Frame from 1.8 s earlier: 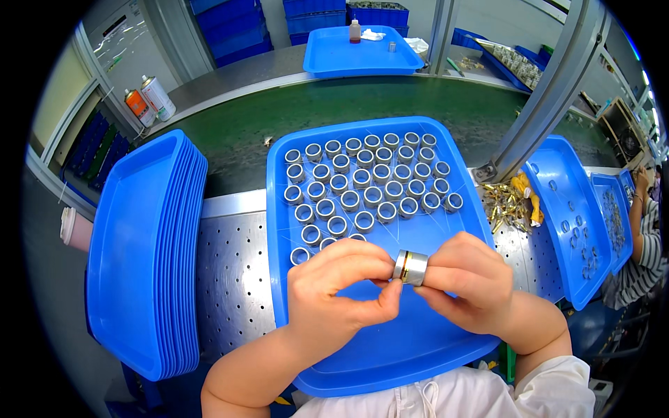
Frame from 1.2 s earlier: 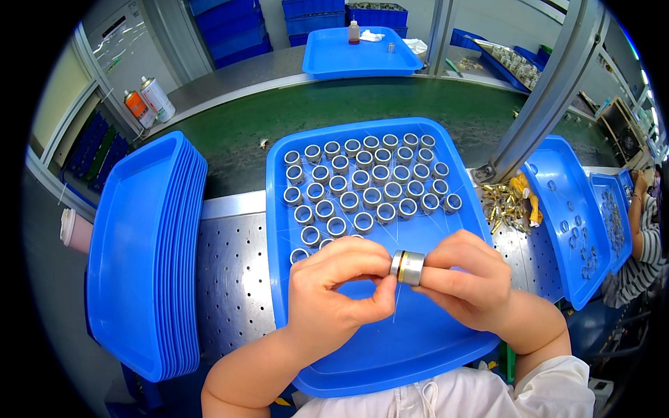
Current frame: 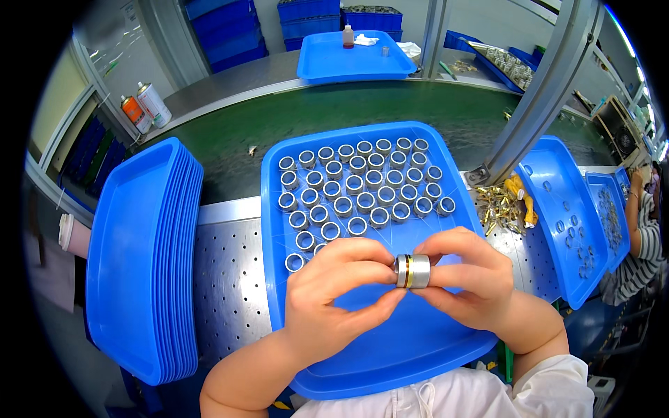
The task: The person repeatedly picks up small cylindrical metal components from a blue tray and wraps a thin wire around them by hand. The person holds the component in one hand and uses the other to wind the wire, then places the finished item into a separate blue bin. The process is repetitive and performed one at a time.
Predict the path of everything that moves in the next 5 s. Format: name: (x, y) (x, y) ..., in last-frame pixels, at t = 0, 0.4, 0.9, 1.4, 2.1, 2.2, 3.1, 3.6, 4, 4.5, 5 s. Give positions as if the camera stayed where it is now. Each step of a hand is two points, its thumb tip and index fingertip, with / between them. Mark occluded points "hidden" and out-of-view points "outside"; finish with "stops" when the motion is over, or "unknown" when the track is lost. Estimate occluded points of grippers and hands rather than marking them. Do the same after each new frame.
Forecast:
metal cylinder with gold band and thin wire: (412, 271) (411, 277) (408, 295) (409, 293) (407, 282) (406, 278) (403, 287) (407, 276) (404, 278) (404, 277) (410, 271)
left hand: (398, 291)/(392, 269) (397, 305)/(392, 253) (395, 322)/(400, 275) (400, 322)/(398, 274) (399, 307)/(399, 264) (397, 306)/(399, 259) (395, 314)/(393, 270) (392, 292)/(391, 273) (387, 290)/(388, 279) (387, 289)/(391, 277) (387, 283)/(391, 268)
right hand: (415, 289)/(416, 273) (416, 299)/(418, 283) (413, 312)/(417, 294) (411, 310)/(415, 296) (410, 302)/(414, 287) (410, 298)/(413, 283) (410, 306)/(410, 290) (407, 302)/(413, 279) (403, 301)/(408, 284) (403, 300)/(409, 284) (410, 288)/(415, 275)

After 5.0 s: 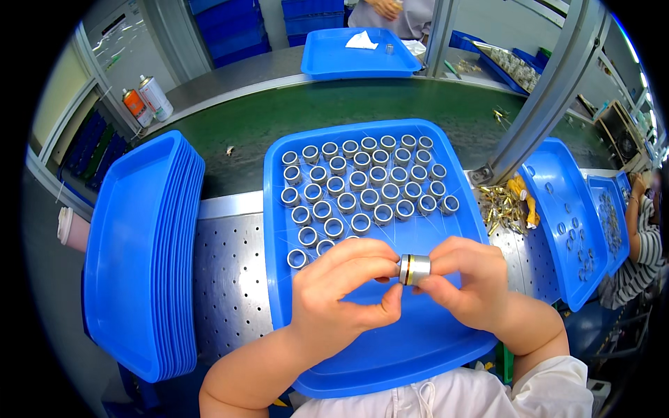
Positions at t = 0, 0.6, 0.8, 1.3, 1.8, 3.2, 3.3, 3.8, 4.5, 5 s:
left hand: (391, 281)/(396, 267) (392, 285)/(393, 273) (388, 285)/(389, 274) (389, 286)/(391, 274) (393, 287)/(393, 269) (391, 288)/(389, 274) (391, 288)/(388, 275) (390, 289)/(388, 278) (392, 290)/(393, 275) (402, 291)/(401, 269)
right hand: (413, 287)/(419, 274) (409, 290)/(415, 278) (408, 296)/(412, 281) (407, 297)/(409, 278) (409, 289)/(414, 274) (410, 291)/(412, 272) (410, 289)/(412, 273) (406, 300)/(412, 282) (408, 296)/(412, 277) (417, 287)/(419, 270)

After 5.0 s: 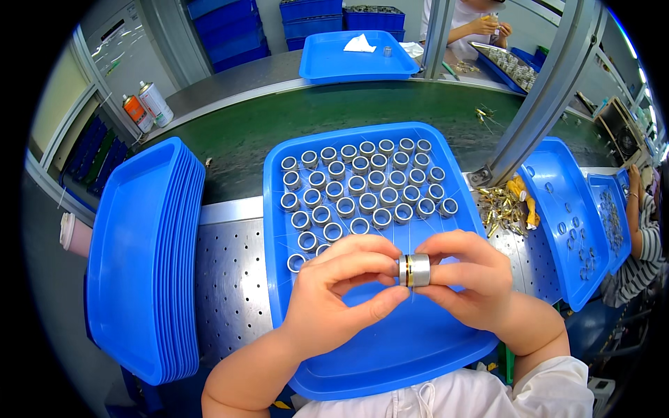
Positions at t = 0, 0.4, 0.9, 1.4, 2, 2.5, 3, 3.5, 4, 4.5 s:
metal cylinder with gold band and thin wire: (414, 270) (411, 280) (412, 290) (413, 287) (409, 274) (409, 281) (407, 270) (402, 275) stops
left hand: (401, 294)/(399, 272) (402, 304)/(402, 267) (400, 322)/(402, 274) (404, 316)/(401, 270) (392, 292)/(392, 275) (390, 294)/(390, 282) (390, 287)/(394, 272) (387, 291)/(386, 278) (388, 286)/(390, 270) (386, 288)/(386, 280)
right hand: (416, 289)/(417, 273) (416, 300)/(417, 285) (415, 309)/(417, 293) (413, 307)/(417, 288) (413, 295)/(417, 280) (410, 300)/(412, 289) (415, 289)/(417, 276) (414, 299)/(414, 279) (413, 292)/(415, 275) (409, 298)/(413, 281)

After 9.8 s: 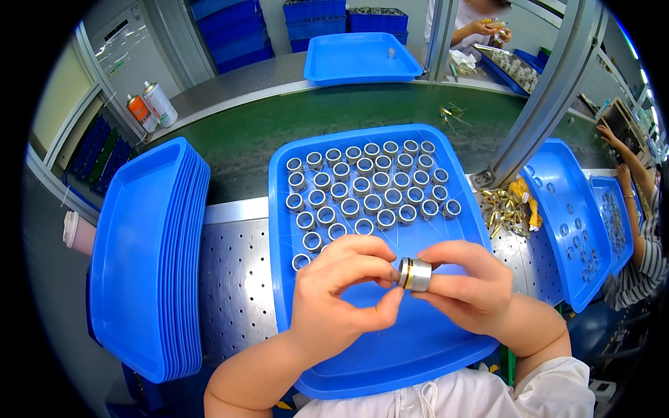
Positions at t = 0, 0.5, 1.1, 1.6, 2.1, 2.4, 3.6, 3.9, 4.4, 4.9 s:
metal cylinder with gold band and thin wire: (415, 275) (412, 281) (414, 293) (416, 291) (413, 293) (411, 293) (411, 294) (412, 294) (415, 286) (415, 290)
left hand: (399, 293)/(397, 276) (403, 310)/(399, 258) (400, 323)/(403, 275) (404, 322)/(402, 274) (402, 323)/(399, 274) (399, 322)/(403, 271) (403, 321)/(399, 275) (404, 322)/(399, 277) (403, 320)/(409, 265) (404, 320)/(404, 275)
right hand: (414, 295)/(417, 280) (418, 299)/(419, 283) (418, 309)/(419, 294) (419, 307)/(418, 292) (417, 309)/(418, 294) (416, 310)/(417, 295) (415, 313)/(416, 299) (415, 313)/(416, 299) (418, 306)/(421, 290) (417, 308)/(420, 290)

